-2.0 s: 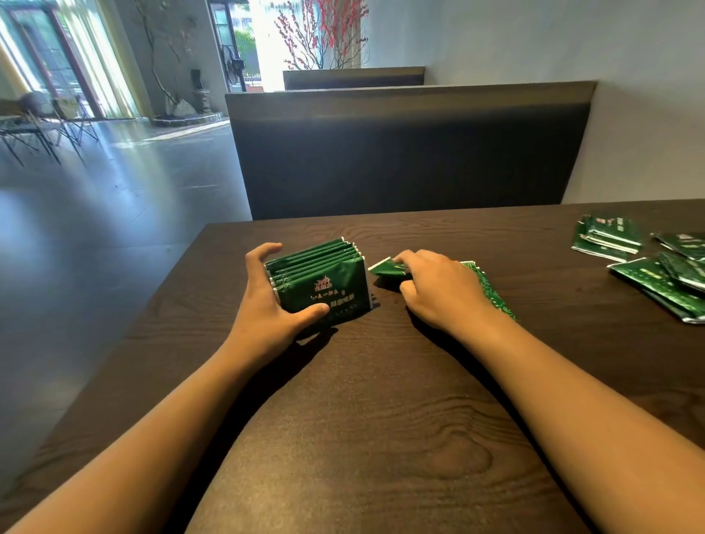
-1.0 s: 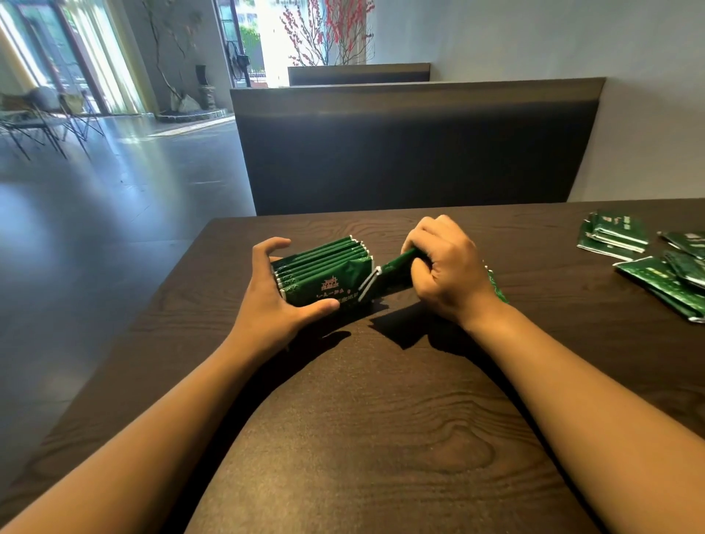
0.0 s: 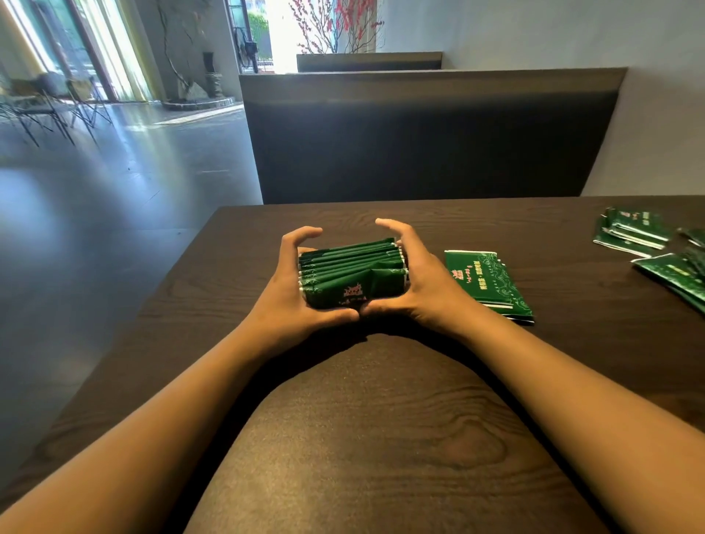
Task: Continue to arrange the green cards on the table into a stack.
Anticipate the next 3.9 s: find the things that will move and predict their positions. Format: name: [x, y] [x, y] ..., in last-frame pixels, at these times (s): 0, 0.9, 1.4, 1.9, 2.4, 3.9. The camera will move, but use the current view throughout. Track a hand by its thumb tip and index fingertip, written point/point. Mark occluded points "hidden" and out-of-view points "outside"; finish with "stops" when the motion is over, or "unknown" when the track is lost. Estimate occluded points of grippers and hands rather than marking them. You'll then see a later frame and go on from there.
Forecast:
stack of green packets: [352, 275] [350, 270] [331, 264] [330, 264] [323, 261] [321, 259]
green packet: [485, 281] [485, 281] [485, 281] [424, 267] [405, 269] [376, 258]
left hand: [356, 317]/[326, 232] [347, 310]/[321, 244] [333, 296]/[302, 239] [333, 294]/[300, 240] [327, 291]/[291, 238] [348, 300]/[303, 227]
right hand: [360, 313]/[373, 222] [362, 293]/[375, 230] [415, 263]/[430, 232] [404, 279]/[421, 232] [393, 290]/[399, 250] [406, 259]/[391, 235]

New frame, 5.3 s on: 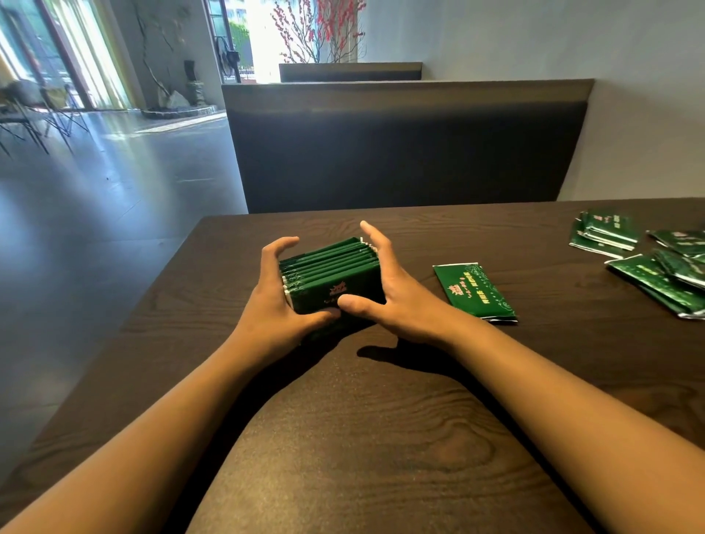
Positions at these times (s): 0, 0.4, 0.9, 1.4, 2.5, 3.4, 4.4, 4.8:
stack of green packets: [332, 277] [330, 277] [325, 280] [325, 280] [315, 275] [313, 271] [331, 285] [333, 284]
green packet: [474, 292] [474, 292] [474, 292] [409, 280] [417, 255] [344, 300] hidden hidden
left hand: [337, 316]/[303, 240] [337, 318]/[298, 241] [324, 312]/[292, 243] [324, 312]/[292, 244] [318, 304]/[281, 240] [337, 312]/[291, 237] [338, 316]/[296, 239] [331, 320]/[299, 251]
right hand: [335, 300]/[359, 220] [340, 300]/[356, 226] [410, 280]/[420, 252] [384, 289]/[390, 254] [425, 246]/[419, 243] [349, 278]/[342, 258] [357, 299]/[361, 221] [360, 312]/[370, 234]

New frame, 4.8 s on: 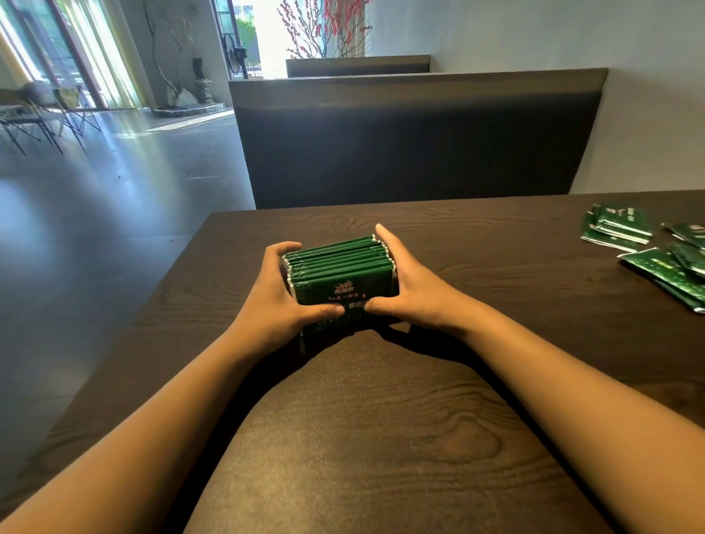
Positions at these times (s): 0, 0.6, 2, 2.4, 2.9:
stack of green packets: [340, 279] [343, 280] [559, 260] [558, 248] [418, 245]
green packet: hidden hidden [701, 265] [700, 269] [515, 269]
green packet: hidden hidden [672, 267] [651, 272] [482, 282]
left hand: [338, 314]/[306, 246] [337, 316]/[318, 261] [557, 298]/[520, 251] [559, 282]/[526, 239] [422, 284]/[388, 242]
right hand: [367, 306]/[377, 229] [374, 308]/[371, 255] [675, 265]/[685, 249] [647, 291]/[668, 258] [486, 308]/[490, 266]

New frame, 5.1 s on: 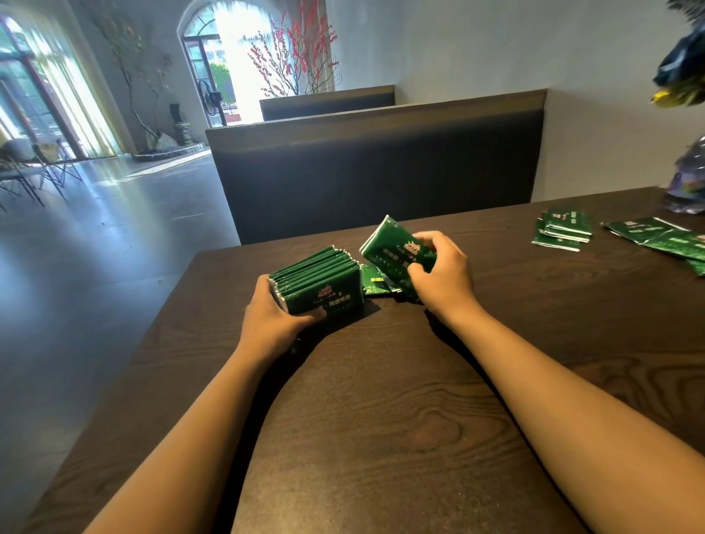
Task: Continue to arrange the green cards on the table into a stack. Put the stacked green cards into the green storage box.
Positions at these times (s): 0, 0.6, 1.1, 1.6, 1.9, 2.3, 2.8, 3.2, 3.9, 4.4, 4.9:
stack of green packets: [317, 286] [320, 285] [318, 292] [321, 290] [321, 291] [320, 290] [314, 289] [315, 287] [340, 312] [336, 319] [153, 415]
green packet: [398, 253] [350, 300] hidden hidden hidden hidden hidden hidden hidden hidden hidden
green packet: hidden [410, 271] [410, 271] [391, 265] [391, 266] [391, 265] [412, 258] [336, 312] hidden hidden hidden
left hand: [323, 314]/[291, 279] [338, 327]/[293, 270] [328, 327]/[292, 262] [327, 323]/[288, 263] [326, 323]/[287, 262] [326, 321]/[286, 263] [322, 314]/[280, 264] [333, 321]/[287, 261] [336, 347]/[308, 262] [323, 352]/[306, 303] [109, 489]/[104, 405]
right hand: [415, 263]/[413, 242] [368, 299]/[364, 275] [346, 319]/[324, 263] [398, 266]/[399, 245] [394, 284]/[403, 244] [402, 277]/[407, 241] [433, 247]/[426, 245] [352, 306]/[348, 263] [353, 341]/[363, 241] [350, 349]/[354, 259] [175, 468]/[188, 341]

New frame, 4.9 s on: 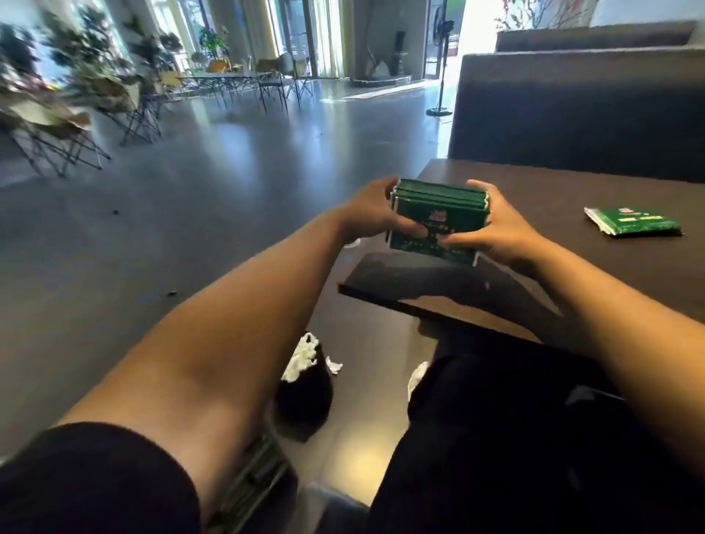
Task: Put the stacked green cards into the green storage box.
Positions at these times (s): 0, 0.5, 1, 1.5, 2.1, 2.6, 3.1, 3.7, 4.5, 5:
stack of green packets: [438, 220] [201, 273] [151, 360] [154, 367] [155, 362] [169, 402] [183, 395] [185, 393] [180, 393] [192, 407]
green packet: hidden [143, 444] [143, 444] [143, 444] [118, 442] [87, 508] [87, 508] [114, 494] [118, 450] hidden
green packet: hidden [179, 410] [179, 410] [179, 410] [176, 422] [135, 436] [86, 460] [105, 471] [113, 434] [171, 375]
left hand: [416, 242]/[413, 206] [176, 297]/[187, 257] [128, 380]/[144, 356] [121, 403]/[127, 401] [188, 444]/[177, 397] [143, 463]/[121, 417] [78, 493]/[80, 431] [104, 524]/[87, 444] [137, 465]/[85, 421] [196, 402]/[162, 357]
right hand: [443, 250]/[463, 191] [203, 299]/[230, 239] [148, 385]/[181, 329] [143, 383]/[186, 357] [145, 383]/[185, 364] [145, 410]/[197, 404] [168, 405]/[199, 409] [156, 404]/[205, 403] [193, 392]/[207, 408] [189, 363]/[192, 347]

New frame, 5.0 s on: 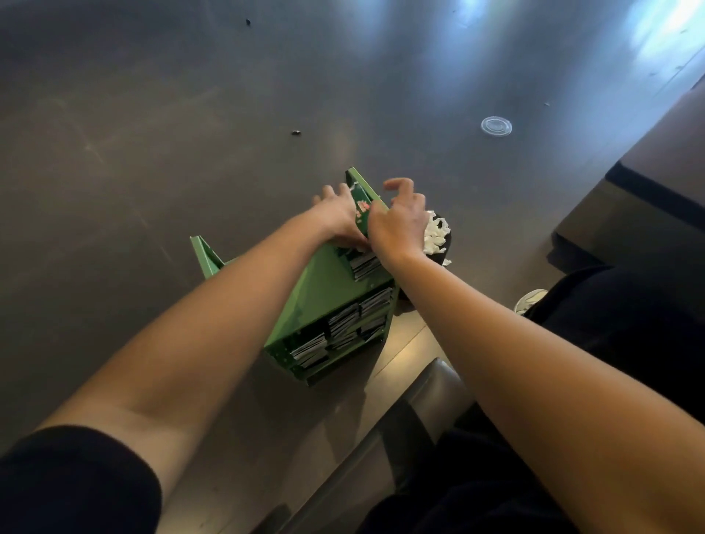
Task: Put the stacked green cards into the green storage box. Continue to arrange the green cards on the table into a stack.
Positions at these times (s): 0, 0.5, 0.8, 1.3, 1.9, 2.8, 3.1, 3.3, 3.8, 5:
stack of green packets: [359, 248] [351, 233] [354, 227] [364, 235] hidden hidden hidden hidden hidden hidden
green packet: [361, 209] [351, 219] [354, 214] [361, 220] hidden hidden hidden hidden hidden hidden
left hand: [368, 245]/[339, 187] [366, 272]/[315, 196] [367, 261]/[320, 182] [382, 200]/[350, 117] outside outside outside outside outside outside
right hand: [380, 204]/[383, 188] [370, 231]/[364, 204] [372, 221]/[363, 198] [397, 170]/[384, 172] outside outside outside outside outside outside

